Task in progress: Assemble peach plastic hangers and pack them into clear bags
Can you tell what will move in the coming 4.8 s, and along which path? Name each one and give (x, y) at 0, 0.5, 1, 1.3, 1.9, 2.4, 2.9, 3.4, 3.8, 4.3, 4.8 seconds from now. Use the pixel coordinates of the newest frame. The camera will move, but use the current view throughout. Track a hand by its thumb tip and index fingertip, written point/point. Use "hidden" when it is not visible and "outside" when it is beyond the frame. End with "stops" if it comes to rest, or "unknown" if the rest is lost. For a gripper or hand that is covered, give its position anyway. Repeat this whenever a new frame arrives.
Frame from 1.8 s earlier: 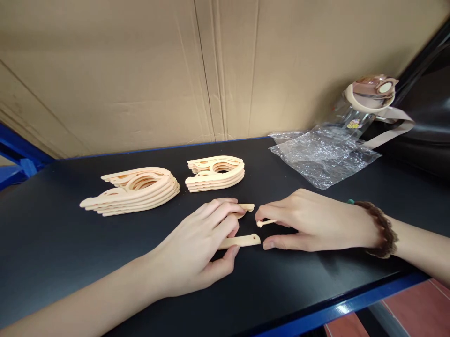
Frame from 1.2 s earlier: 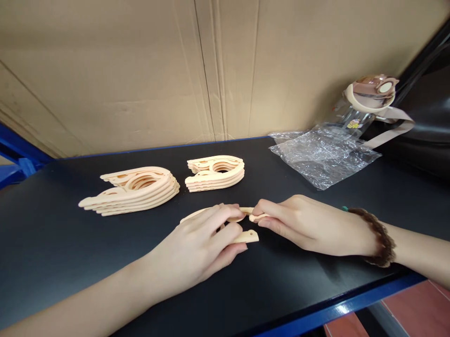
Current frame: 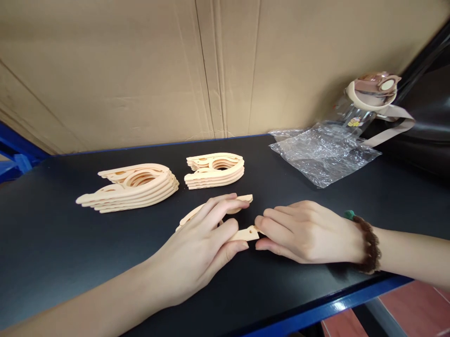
peach folding hanger: (224, 220) (224, 222) (222, 219) (222, 220) (222, 223) (223, 226) (218, 246) (214, 252) (216, 255) (217, 257) (231, 247)
small peach hanger arm piece: (260, 231) (260, 234) (267, 226) (267, 226) (266, 234) (266, 243) (268, 293) (247, 261) (254, 273) (243, 301) (239, 282)
left hand: (242, 239)/(238, 246) (243, 241)/(241, 242) (241, 239)/(240, 238) (241, 239)/(236, 245) (241, 245)/(233, 249) (243, 247)/(233, 255) (223, 244)/(236, 247) (223, 232)/(235, 220) (229, 233)/(234, 228) (232, 216)/(235, 231) (218, 216)/(242, 218)
right hand: (257, 244)/(265, 233) (256, 243)/(265, 229) (256, 235)/(273, 232) (254, 236)/(273, 235) (258, 242)/(275, 242) (254, 257)/(274, 240) (264, 309)/(278, 287) (269, 290)/(256, 293) (268, 309)/(269, 289) (258, 322)/(253, 327) (270, 251)/(252, 260)

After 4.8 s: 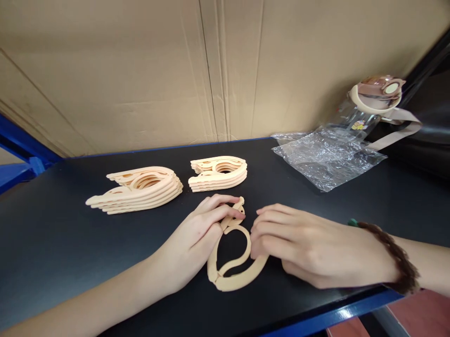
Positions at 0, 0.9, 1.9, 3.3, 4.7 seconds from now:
peach folding hanger: (235, 249) (261, 243) (253, 222) (222, 162) (218, 162)
small peach hanger arm piece: (243, 285) (237, 255) (231, 239) hidden hidden
left hand: (222, 218)/(245, 220) (244, 263)/(255, 207) (242, 243)/(245, 203) (218, 177)/(214, 151) (231, 250)/(244, 213)
right hand: (274, 254)/(256, 263) (262, 229)/(248, 223) (277, 179)/(267, 184) (263, 208)/(255, 200) (269, 190)/(263, 178)

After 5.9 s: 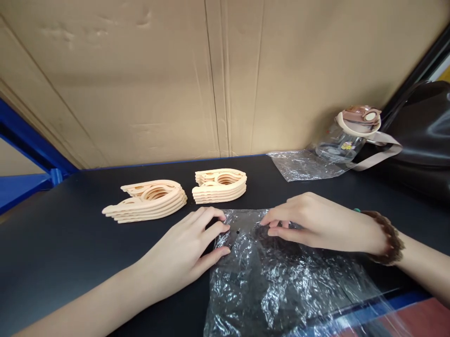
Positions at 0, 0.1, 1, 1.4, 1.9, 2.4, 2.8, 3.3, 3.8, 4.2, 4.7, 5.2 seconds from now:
peach folding hanger: (221, 178) (221, 178) (220, 177) (229, 167) (231, 165) (231, 165) (231, 165) (231, 165) (231, 165) (231, 165) (234, 158) (302, 182)
stack of peach hangers: (220, 189) (220, 189) (220, 189) (229, 177) stops
clear plastic bag: (288, 276) (289, 276) (291, 267) (278, 251) (271, 242) (270, 242) (269, 237) (266, 239) (257, 232) stops
left hand: (226, 246)/(230, 232) (227, 248)/(230, 233) (234, 305)/(239, 225) (225, 261)/(229, 215) (223, 285)/(225, 211) (220, 294)/(226, 207) (223, 287)/(219, 197) (223, 290)/(221, 198) (224, 291)/(219, 196) (218, 281)/(216, 193) (210, 289)/(215, 198) (217, 287)/(216, 198)
right hand: (269, 232)/(262, 228) (267, 224)/(259, 219) (235, 200)/(242, 191) (242, 188)/(246, 181) (252, 174)/(241, 155) (279, 210)/(300, 214) (267, 235)/(246, 217) (264, 246)/(236, 208) (295, 204)/(272, 194) (246, 170)/(237, 149) (232, 168)/(223, 136) (304, 191)/(285, 158)

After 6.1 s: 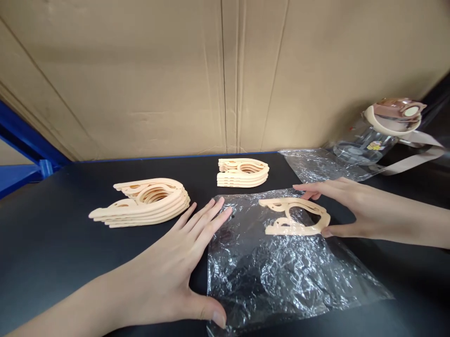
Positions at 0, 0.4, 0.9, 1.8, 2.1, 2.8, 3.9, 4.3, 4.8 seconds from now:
peach folding hanger: (296, 216) (269, 214) (255, 218) (244, 219) (246, 219) (243, 217) (243, 214) stops
left hand: (228, 329)/(230, 209) (230, 331)/(243, 226) (230, 329)/(245, 229) (227, 323)/(252, 243) (235, 321)/(244, 244) (235, 323)/(234, 246) (220, 246)/(221, 212) (220, 255)/(234, 212) (223, 254)/(216, 216)
right hand: (321, 231)/(295, 187) (293, 225)/(282, 188) (285, 222)/(278, 195) (295, 240)/(272, 214) (295, 232)/(276, 207) (293, 232)/(271, 198) (299, 226)/(280, 188) (308, 186)/(298, 174) (242, 182)/(236, 153)

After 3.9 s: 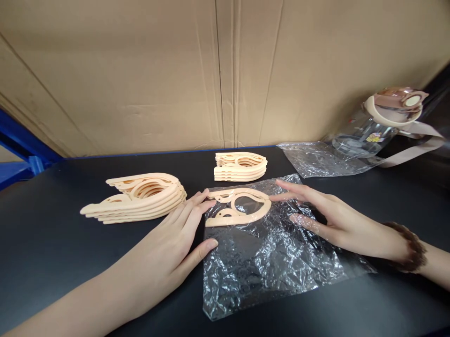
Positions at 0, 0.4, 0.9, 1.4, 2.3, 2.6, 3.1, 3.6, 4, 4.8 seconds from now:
peach folding hanger: (240, 160) (240, 160) (236, 159) (254, 151) (312, 232) (302, 235) (270, 249) (260, 252) (252, 253) (252, 253)
left hand: (216, 240)/(217, 205) (216, 248)/(229, 205) (218, 247)/(211, 209) (206, 235)/(208, 215) (221, 305)/(229, 219) (224, 302)/(229, 216) (223, 301)/(230, 216) (217, 284)/(229, 219) (219, 282)/(230, 216) (216, 271)/(229, 210)
right hand: (296, 218)/(276, 179) (306, 177)/(296, 166) (238, 175)/(232, 145) (250, 167)/(244, 126) (317, 251)/(286, 198) (323, 255)/(291, 196) (307, 251)/(284, 205) (302, 244)/(280, 210) (293, 248)/(275, 208) (281, 174)/(272, 154)

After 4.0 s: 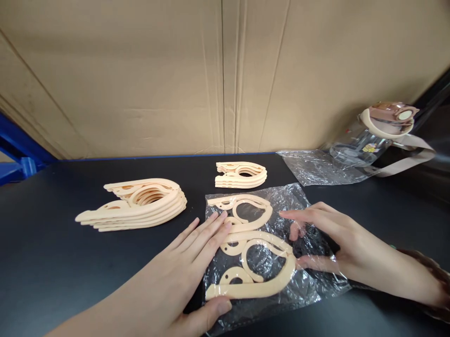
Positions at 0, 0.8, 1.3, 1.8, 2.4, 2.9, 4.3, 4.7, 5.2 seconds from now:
peach folding hanger: (241, 169) (241, 169) (238, 170) (310, 175) (328, 224) (294, 220) (253, 217) stops
left hand: (221, 296)/(234, 226) (218, 285)/(232, 219) (213, 286)/(232, 225) (216, 282)/(231, 225) (228, 283)/(237, 228) (225, 263)/(225, 215) (206, 215)/(215, 198) (209, 225)/(213, 200) (246, 313)/(256, 242)
right hand: (297, 259)/(278, 218) (284, 183)/(274, 162) (240, 186)/(229, 151) (308, 186)/(297, 149) (332, 243)/(309, 190) (318, 238)/(302, 191) (279, 228)/(271, 193) (281, 231)/(272, 193) (297, 181)/(285, 171)

